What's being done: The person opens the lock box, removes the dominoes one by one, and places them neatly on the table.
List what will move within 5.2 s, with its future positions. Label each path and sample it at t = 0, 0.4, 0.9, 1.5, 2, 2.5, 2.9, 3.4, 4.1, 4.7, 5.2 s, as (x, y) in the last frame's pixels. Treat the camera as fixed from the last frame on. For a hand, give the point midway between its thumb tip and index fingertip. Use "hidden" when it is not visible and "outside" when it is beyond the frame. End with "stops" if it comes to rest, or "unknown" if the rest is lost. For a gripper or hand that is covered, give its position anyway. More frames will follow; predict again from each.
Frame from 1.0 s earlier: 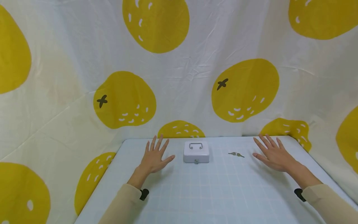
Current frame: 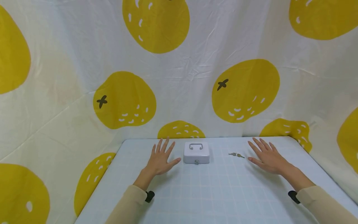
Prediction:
left hand: (176, 152) (179, 152) (181, 153) (182, 154) (183, 154) (185, 154) (186, 155) (187, 154) stops
right hand: (250, 152) (248, 153) (245, 153) (242, 154) (239, 155) (238, 156) (237, 156) (237, 156) (236, 156) (236, 158) (235, 159)

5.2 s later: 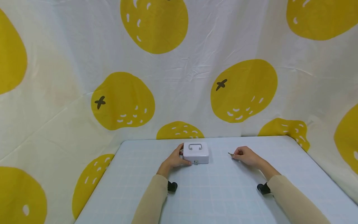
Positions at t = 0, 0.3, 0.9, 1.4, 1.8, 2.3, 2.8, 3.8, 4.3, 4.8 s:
pair of small keys on a ring: (233, 156) (234, 159) (229, 159) (227, 163) (222, 161) (220, 161) (218, 160) (212, 164) (208, 163) (205, 164)
right hand: (234, 159) (233, 160) (229, 162) (226, 164) (223, 164) (220, 165) (218, 165) (212, 169) (209, 169) (205, 169)

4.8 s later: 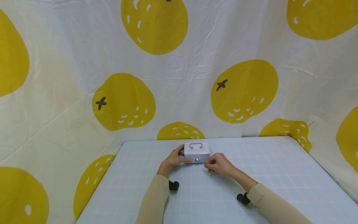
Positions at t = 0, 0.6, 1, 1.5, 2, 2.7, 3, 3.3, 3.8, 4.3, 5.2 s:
pair of small keys on a ring: (206, 164) (202, 164) (201, 163) (199, 161) (199, 161) (199, 161) (199, 161) (199, 160) (199, 161) (199, 161) (199, 164)
right hand: (206, 170) (202, 169) (202, 168) (200, 168) (198, 168) (197, 167) stops

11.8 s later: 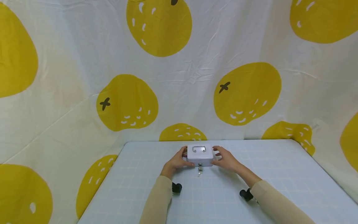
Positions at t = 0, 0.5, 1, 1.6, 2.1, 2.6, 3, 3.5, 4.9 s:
right hand: (212, 156) (208, 153) (207, 153) (207, 153) (207, 151) (207, 148) (207, 144) (206, 139) (208, 139)

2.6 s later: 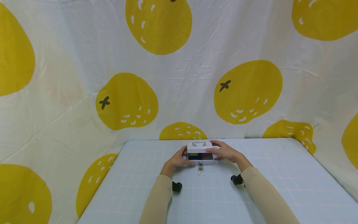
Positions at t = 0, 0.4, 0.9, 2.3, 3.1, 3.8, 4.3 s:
right hand: (207, 147) (207, 143) (206, 138) (208, 138) (213, 142) (209, 148) (203, 155)

